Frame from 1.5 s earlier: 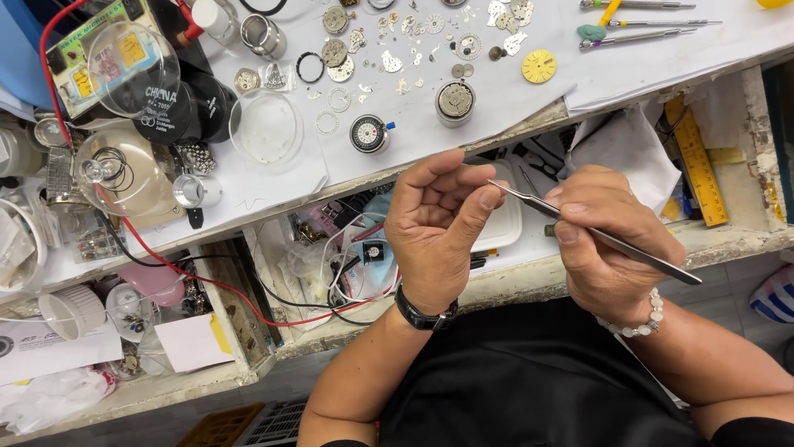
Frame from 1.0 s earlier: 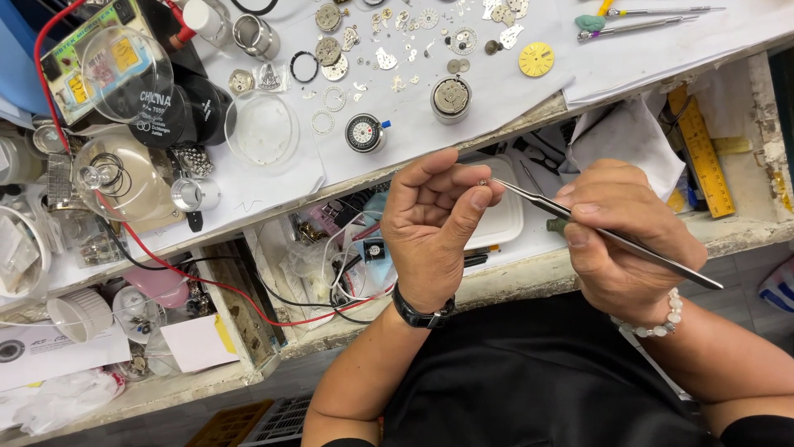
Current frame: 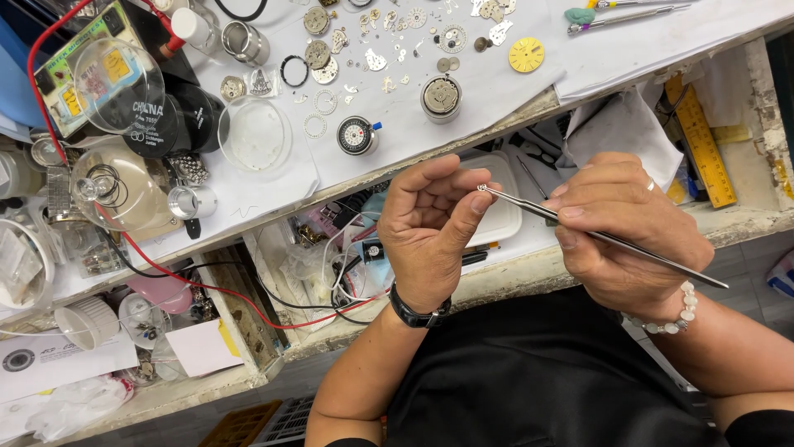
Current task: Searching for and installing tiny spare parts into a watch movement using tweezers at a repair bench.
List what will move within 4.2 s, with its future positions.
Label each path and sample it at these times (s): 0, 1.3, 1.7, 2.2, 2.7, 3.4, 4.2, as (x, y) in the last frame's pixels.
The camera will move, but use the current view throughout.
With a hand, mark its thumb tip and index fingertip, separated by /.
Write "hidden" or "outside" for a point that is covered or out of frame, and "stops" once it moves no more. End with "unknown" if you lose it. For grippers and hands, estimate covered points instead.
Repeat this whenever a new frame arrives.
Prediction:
metal tweezers: (605, 237) (606, 233) (607, 234) (625, 227) (539, 211) (504, 205) (513, 205)
tiny silver watch part: (481, 187) (484, 184) (486, 186) (482, 186) (438, 193) (456, 200) (463, 201)
left hand: (486, 197)/(454, 167) (487, 193)/(458, 164) (490, 194)/(460, 164) (486, 196)/(455, 163) (444, 198)/(401, 173) (461, 208)/(399, 158) (468, 206)/(408, 157)
right hand: (556, 216)/(562, 218) (557, 211)/(565, 210) (556, 212)/(562, 211) (594, 225)/(593, 204) (541, 227)/(526, 231) (504, 207)/(498, 195) (507, 204)/(503, 196)

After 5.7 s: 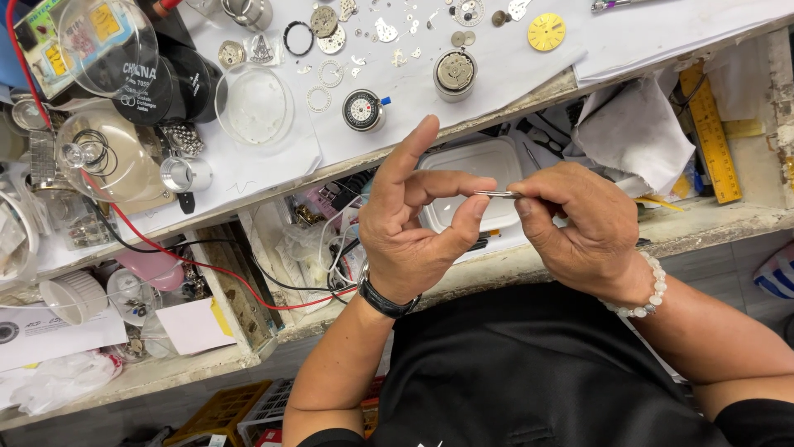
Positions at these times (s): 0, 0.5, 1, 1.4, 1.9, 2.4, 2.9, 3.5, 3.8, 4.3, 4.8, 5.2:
metal tweezers: (527, 196) (528, 198) (533, 193) (575, 124) (558, 55) (579, 74) (644, 74) (698, 125) (618, 94) (586, 94) stops
left hand: (484, 196)/(426, 124) (486, 199)/(418, 124) (482, 205)/(416, 127) (479, 204)/(413, 128) (359, 45)/outside (336, 29)/outside outside (419, 120)/(331, 15) (422, 118)/(353, 33) (416, 114)/(361, 43) (415, 111)/(363, 46) (416, 109)/(367, 47)
right hand: (522, 194)/(515, 193) (520, 195)/(514, 192) (527, 190)/(522, 185) (577, 121)/(564, 120) (584, 37)/(577, 61) (590, 69)/(584, 52) (646, 74)/(659, 41) (680, 113)/(678, 53) (606, 84)/(606, 33) (570, 83)/(589, 49) (567, 76)/(584, 48) (566, 77)/(584, 49)

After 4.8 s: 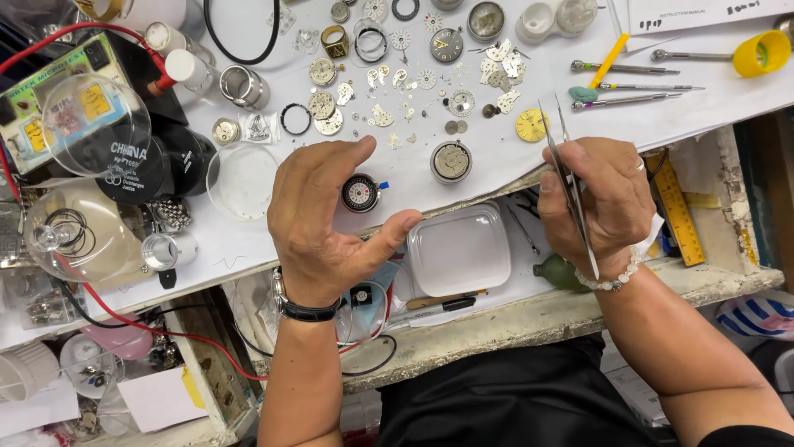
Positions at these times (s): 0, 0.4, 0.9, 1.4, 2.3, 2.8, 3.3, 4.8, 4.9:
metal tweezers: (572, 189) (571, 185) (570, 188) (567, 190) (576, 215) (574, 212) (570, 198) (567, 172) (567, 171)
left hand: (416, 209)/(365, 146) (417, 207)/(369, 147) (422, 203)/(372, 145) (425, 201)/(376, 145) (426, 201)/(378, 148) (425, 201)/(380, 147) (425, 201)/(379, 146) (392, 199)/(306, 138) (389, 196)/(310, 137)
right hand: (553, 169)/(569, 149) (552, 170)/(568, 150) (549, 171)/(567, 150) (548, 173)/(562, 154) (545, 185)/(555, 180) (543, 173)/(545, 176) (540, 164)/(546, 162) (537, 166)/(547, 151) (540, 167)/(552, 154)

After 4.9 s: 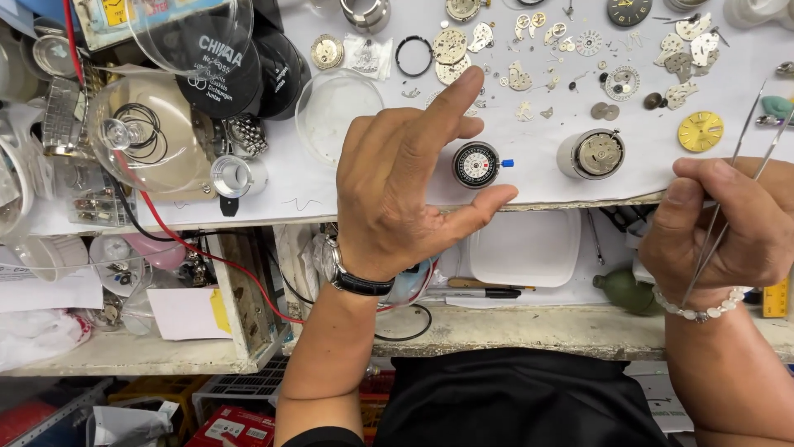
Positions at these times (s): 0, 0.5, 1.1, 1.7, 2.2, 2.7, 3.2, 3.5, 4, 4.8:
left hand: (520, 181)/(464, 90) (520, 193)/(468, 108) (521, 188)/(466, 100) (523, 184)/(470, 94) (527, 193)/(479, 108) (525, 180)/(485, 121) (528, 179)/(490, 122) stops
right hand: (689, 184)/(711, 173) (686, 184)/(709, 170) (684, 181)/(698, 167) (682, 182)/(697, 171) (677, 183)/(702, 178) (678, 182)/(701, 177) (674, 180)/(695, 172) stops

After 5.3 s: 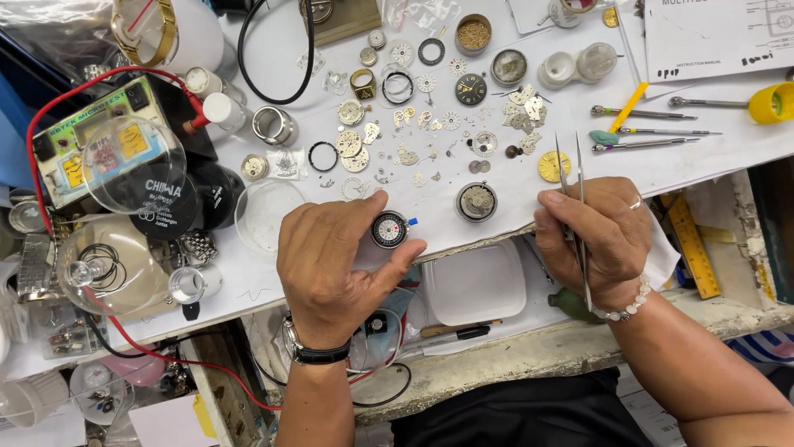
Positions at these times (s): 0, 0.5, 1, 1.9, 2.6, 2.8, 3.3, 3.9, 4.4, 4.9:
metal tweezers: (577, 221) (583, 230) (526, 211) (538, 217) (531, 216) (536, 201) (542, 204) (541, 212) (531, 234) (535, 226)
cylindrical metal movement holder: (475, 202) (475, 202) (472, 205) (467, 218) stops
left hand: (424, 234)/(381, 203) (421, 243)/(371, 196) (412, 237)/(360, 195) (403, 233)/(357, 195) (404, 241)/(361, 196) (405, 240)/(359, 196) (406, 238)/(361, 196) (402, 237)/(360, 196) (430, 260)/(376, 216) (487, 242)/(430, 171)
right hand: (545, 208)/(552, 200) (537, 220)/(558, 199) (470, 227)/(496, 184) (498, 210)/(495, 203) (501, 198)/(488, 200) (505, 195)/(490, 191) (505, 194)/(496, 189) (503, 197)/(501, 194) (498, 217)/(501, 226) (496, 217)/(507, 218)

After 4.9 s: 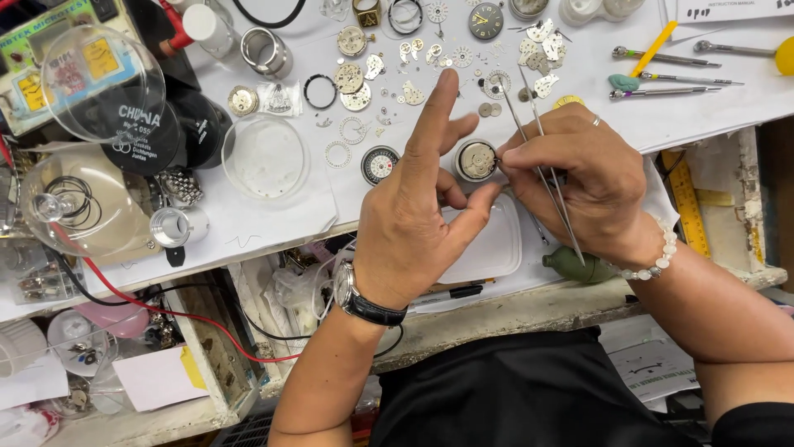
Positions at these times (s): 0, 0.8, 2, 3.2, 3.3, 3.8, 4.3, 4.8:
metal tweezers: (546, 168) (542, 160) (546, 153) (585, 181) (575, 180) (490, 187) (665, 231) (587, 279)
day-date watch movement with blue stem on holder: (380, 165) (380, 165) (380, 165) (380, 165) (380, 165) (365, 162) stops
silver watch movement: (476, 159) (476, 164) (474, 158) (471, 158) (471, 158) (442, 168) (429, 161) (429, 161)
cylindrical metal movement holder: (474, 163) (473, 166) (472, 161) (469, 160) (469, 160) (438, 170) (427, 165) (427, 165)
left hand: (493, 186)/(443, 95) (486, 181)/(433, 107) (473, 182)/(422, 102) (404, 167)/(293, 110) (407, 160)/(305, 98) (394, 153)/(318, 91) (381, 232)/(345, 212) (462, 291)/(481, 216)
right hand: (503, 160)/(517, 158) (497, 146)/(501, 139) (502, 141)/(505, 136) (544, 187)/(562, 169) (520, 187)/(549, 163) (442, 184)/(465, 163) (670, 271)/(661, 212) (554, 269)/(559, 252)

